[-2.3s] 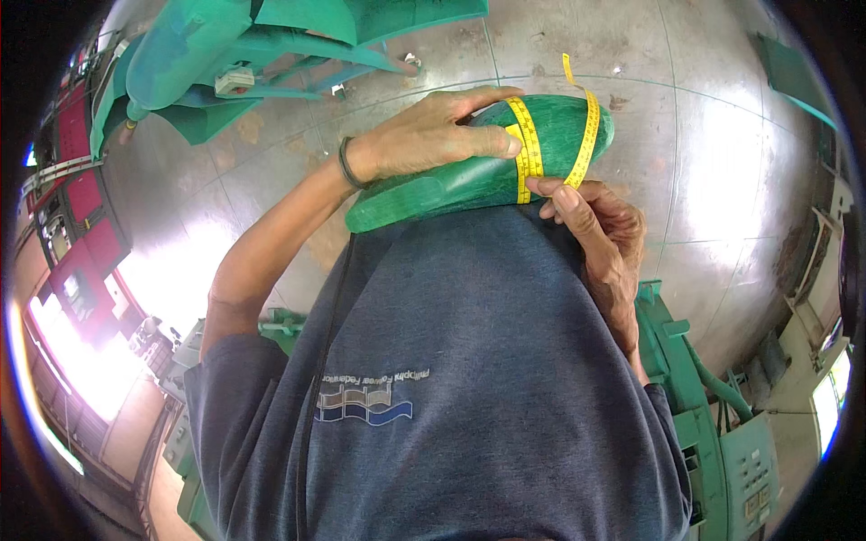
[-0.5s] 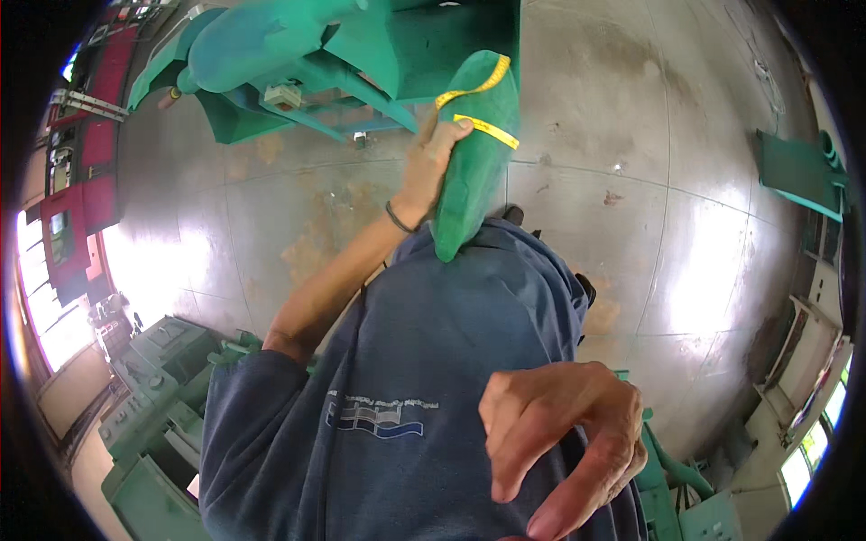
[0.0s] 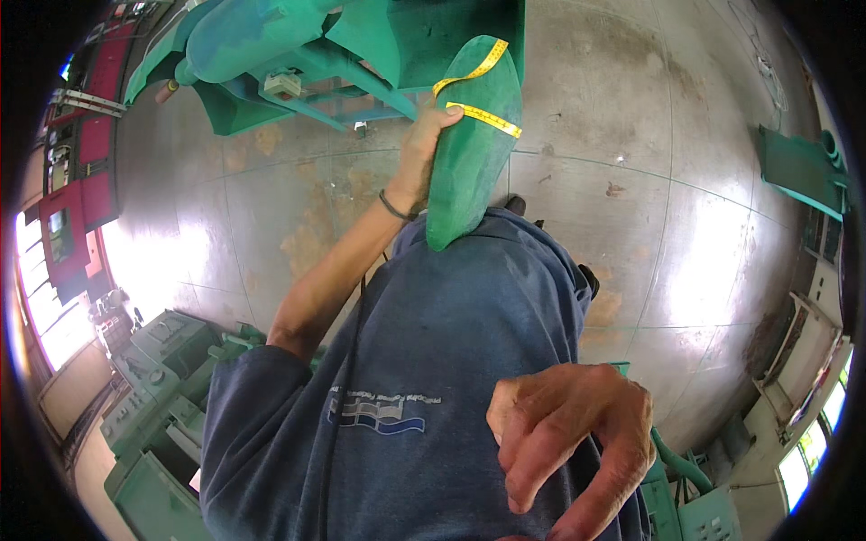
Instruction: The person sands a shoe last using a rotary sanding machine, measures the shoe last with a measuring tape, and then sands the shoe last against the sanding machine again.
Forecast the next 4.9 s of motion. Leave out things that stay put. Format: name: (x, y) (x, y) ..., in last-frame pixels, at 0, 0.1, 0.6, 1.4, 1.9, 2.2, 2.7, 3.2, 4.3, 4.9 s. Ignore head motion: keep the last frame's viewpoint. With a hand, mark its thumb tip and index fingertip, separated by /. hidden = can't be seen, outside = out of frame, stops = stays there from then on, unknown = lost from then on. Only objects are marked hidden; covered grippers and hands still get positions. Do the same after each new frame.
green shoe last: (475, 142) (457, 146) (419, 158) (517, 162) (549, 169) (580, 133) (670, 57) (721, 35) hidden hidden
yellow measuring tape: (476, 105) (470, 102) (439, 107) (444, 118) (535, 138) (628, 129) (710, 122) (758, 78) hidden outside
left hand: (447, 107)/(466, 101) (434, 104)/(471, 102) (412, 101)/(482, 97) (330, 113)/(342, 117) (291, 86)/(299, 89) (486, 138)/(497, 114) (655, 97)/(648, 70) (712, 33)/(720, 47) unknown
right hand: (594, 528)/(566, 535) (605, 528)/(569, 535) (492, 192)/(487, 165) (546, 126)/(500, 116) (601, 154)/(568, 125) (613, 116)/(590, 107) (709, 92)/(679, 89) (761, 52)/(753, 52) unknown

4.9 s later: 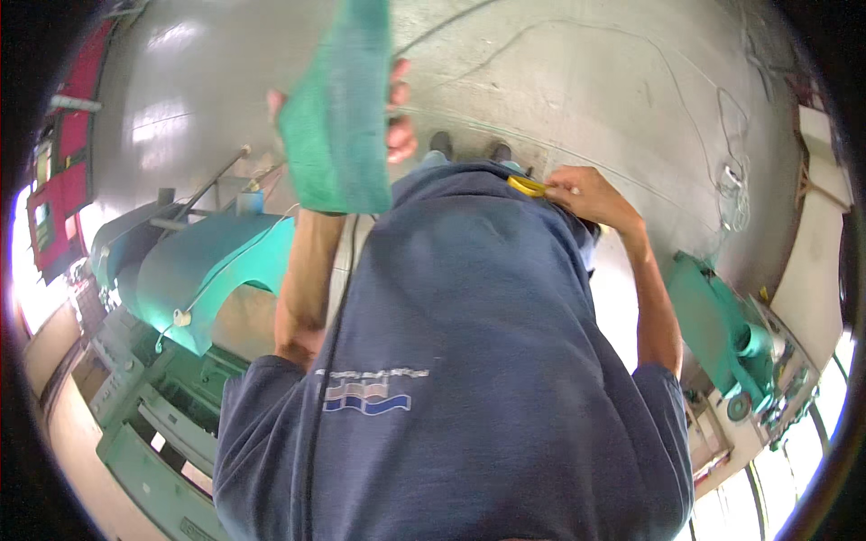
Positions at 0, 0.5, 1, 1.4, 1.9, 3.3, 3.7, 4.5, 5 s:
green shoe last: (344, 108) (408, 71) (407, 36) (388, 37) (363, 53) (337, 358) (316, 371) (296, 416) (262, 388)
yellow measuring tape: (528, 185) (522, 165) (529, 160) (537, 149) (520, 190) hidden hidden hidden hidden
left hand: (268, 94)/(400, 57) (342, 62)/(438, 41) (364, 28)/(428, 24) (351, 30)/(405, 25) (329, 40)/(386, 29) (308, 364)/(334, 380) (166, 301)/(170, 292) (184, 263)/(192, 261) (196, 253)/(198, 249)
right hand: (549, 193)/(548, 192) (553, 186)/(545, 183) (549, 175)/(549, 175) (547, 183)/(547, 181) (529, 200)/(534, 202) (327, 361)/(329, 328) (307, 362)/(306, 348) (301, 417)/(296, 401) (268, 393)/(265, 378)

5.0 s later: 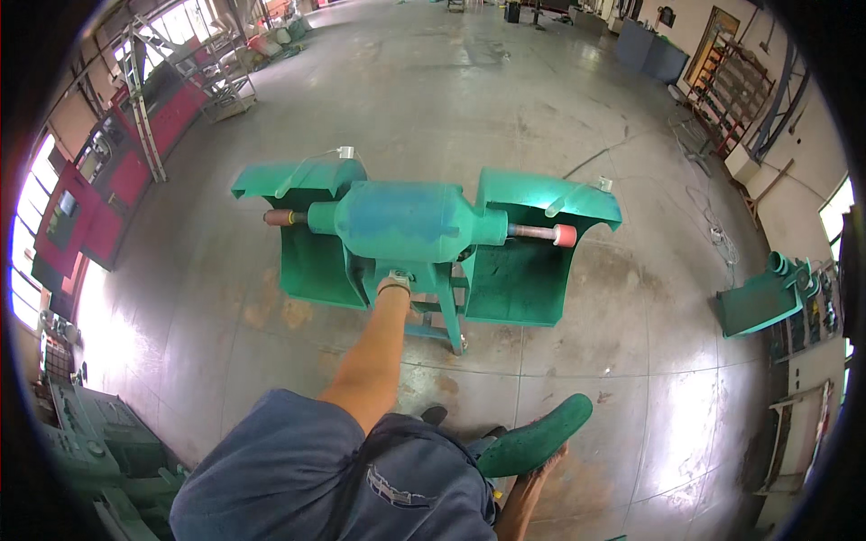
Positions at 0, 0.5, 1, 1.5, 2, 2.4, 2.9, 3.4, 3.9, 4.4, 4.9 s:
green shoe last: (536, 440) (565, 390) (569, 339) (576, 312) (574, 293) (566, 284) stops
left hand: (404, 278)/(395, 283) (537, 333)/(537, 339) (539, 318)/(553, 322) (546, 301)/(555, 306) (543, 286)/(552, 291) (532, 282)/(530, 280) (517, 297)/(510, 290) (519, 292)/(514, 286) (517, 289)/(508, 287) (514, 284)/(499, 287) (508, 283)/(503, 283)
right hand: (566, 425)/(550, 411) (586, 361)/(566, 366) (610, 350)/(599, 334) (584, 313)/(594, 299) (585, 288)/(589, 282) (587, 271)/(583, 275) (592, 258)/(583, 269) (594, 258)/(586, 269) (597, 260)/(582, 272) (595, 258)/(585, 268) (589, 257)/(583, 268)

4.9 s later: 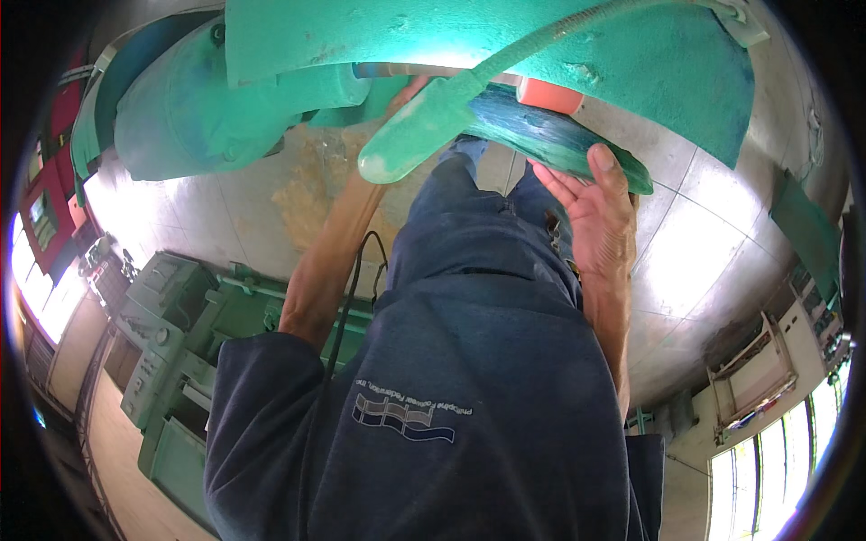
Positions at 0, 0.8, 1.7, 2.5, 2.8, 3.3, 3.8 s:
green shoe last: (537, 133) (531, 131) (531, 135) (540, 139) (545, 140) (535, 134) (560, 144)
left hand: (433, 104)/(441, 80) (429, 117)/(433, 81) (438, 123)/(418, 76) (428, 117)/(432, 73) (450, 124)/(434, 73) (442, 120)/(420, 71) (489, 133)/(478, 77)
right hand: (597, 149)/(584, 140) (582, 136)/(572, 128) (613, 157)/(583, 139) (648, 172)/(591, 148) (659, 180)/(597, 154) (650, 170)/(591, 147) (675, 201)/(619, 166)

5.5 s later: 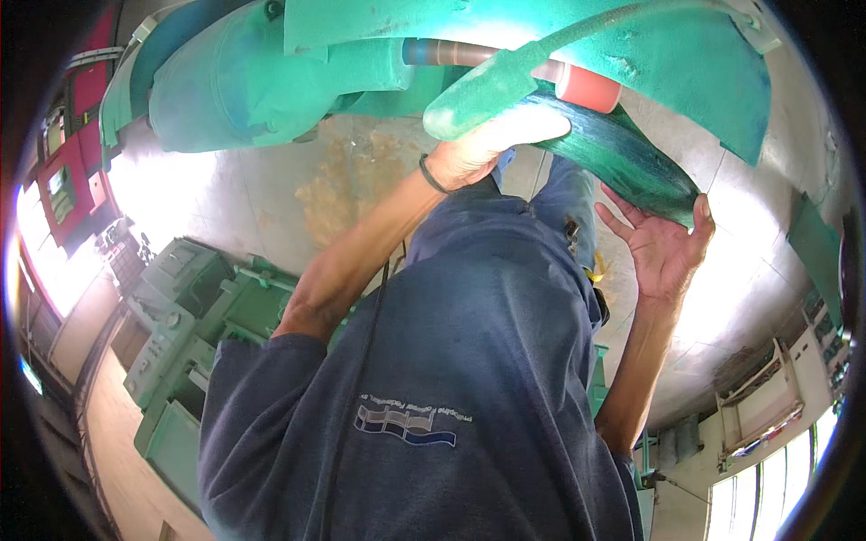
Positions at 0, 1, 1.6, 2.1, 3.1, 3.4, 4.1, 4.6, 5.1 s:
green shoe last: (604, 145) (628, 164) (583, 141) (554, 125) (570, 131) (565, 126) (572, 129) (571, 130) (581, 136)
left hand: (549, 135)/(531, 78) (596, 154)/(589, 94) (515, 137)/(503, 77) (461, 115)/(451, 65) (469, 118)/(466, 73) (470, 108)/(461, 66) (473, 101)/(462, 74) (483, 105)/(466, 70) (497, 116)/(489, 74)
right hand: (711, 202)/(656, 163) (708, 243)/(664, 194) (694, 200)/(653, 177) (650, 148)/(602, 132) (657, 160)/(617, 146) (653, 150)/(609, 134) (666, 159)/(615, 140) (674, 167)/(624, 142) (683, 173)/(627, 145)

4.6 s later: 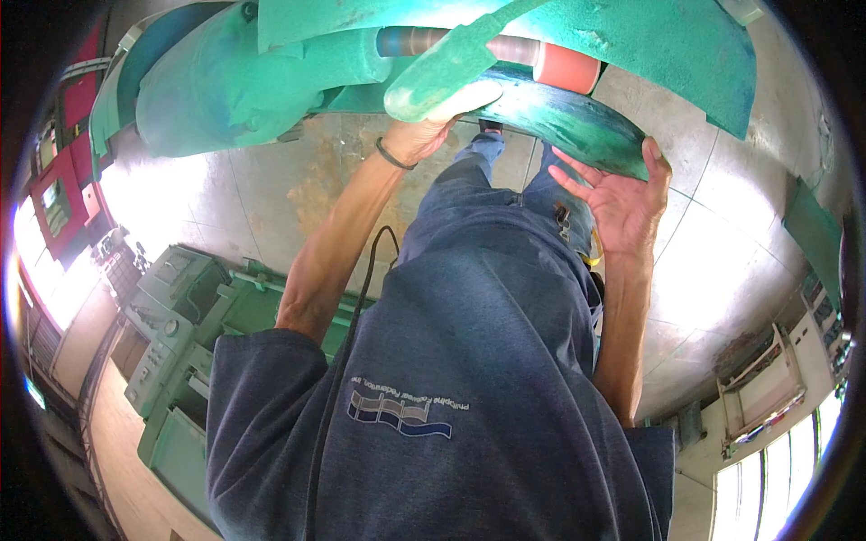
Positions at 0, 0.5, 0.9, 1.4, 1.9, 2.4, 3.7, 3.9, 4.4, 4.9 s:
green shoe last: (552, 116) (562, 121) (576, 120) (586, 120) (593, 120) (602, 126) (564, 120) (562, 125) (545, 113) (549, 111)
left hand: (462, 96)/(446, 63) (476, 106)/(468, 65) (499, 111)/(472, 71) (518, 114)/(490, 72) (540, 115)/(517, 57) (565, 120)/(542, 55) (461, 104)/(460, 79) (469, 114)/(465, 74) (450, 96)/(436, 58) (457, 99)/(445, 59)
right hand: (658, 147)/(607, 126) (668, 153)/(610, 129) (680, 158)/(621, 133) (694, 163)/(635, 132) (698, 168)/(643, 133) (705, 176)/(649, 139) (674, 152)/(612, 132) (679, 165)/(613, 140) (655, 134)/(605, 122) (655, 134)/(605, 121)

